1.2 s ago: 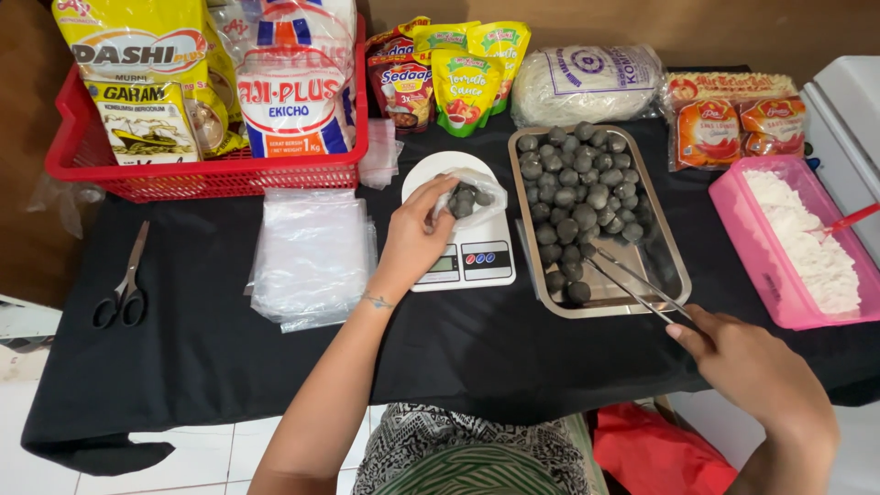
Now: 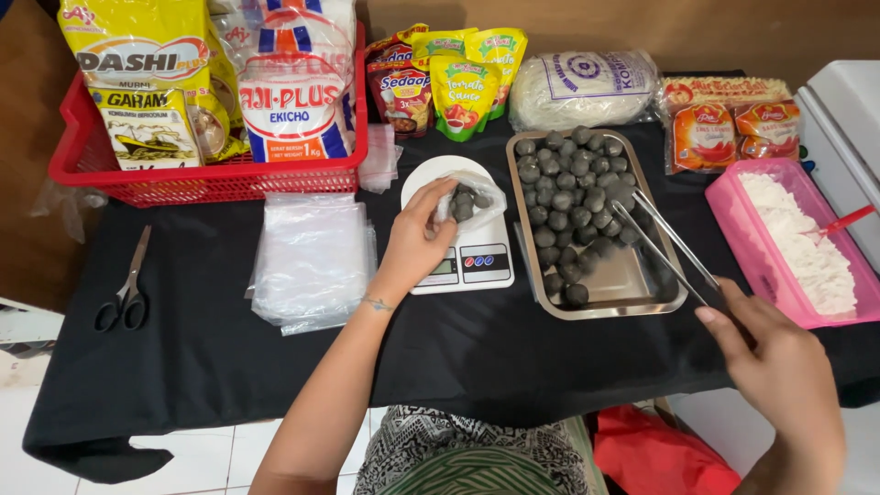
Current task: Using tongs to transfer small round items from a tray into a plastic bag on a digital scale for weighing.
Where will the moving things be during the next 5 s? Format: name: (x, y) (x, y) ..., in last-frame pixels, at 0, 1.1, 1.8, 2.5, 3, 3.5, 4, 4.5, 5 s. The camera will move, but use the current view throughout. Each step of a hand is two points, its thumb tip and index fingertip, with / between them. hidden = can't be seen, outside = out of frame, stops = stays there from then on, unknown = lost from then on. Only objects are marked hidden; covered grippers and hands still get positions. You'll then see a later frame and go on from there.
metal tongs: (670, 253) (526, 237) (505, 223) (562, 219) (689, 208) (695, 213) (690, 212) (679, 209) (666, 209)
left hand: (448, 222)/(458, 183) (448, 224)/(458, 181) (445, 221)/(456, 178) (443, 222)/(451, 207) (427, 200)/(423, 186) (411, 192)/(411, 178) stops
right hand: (705, 315)/(718, 283) (569, 277)/(570, 250) (533, 255)/(547, 232) (602, 283)/(606, 242) (692, 282)/(696, 246) (695, 284)/(693, 254) (694, 284)/(693, 252) (685, 279)/(684, 249) (673, 276)/(681, 242)

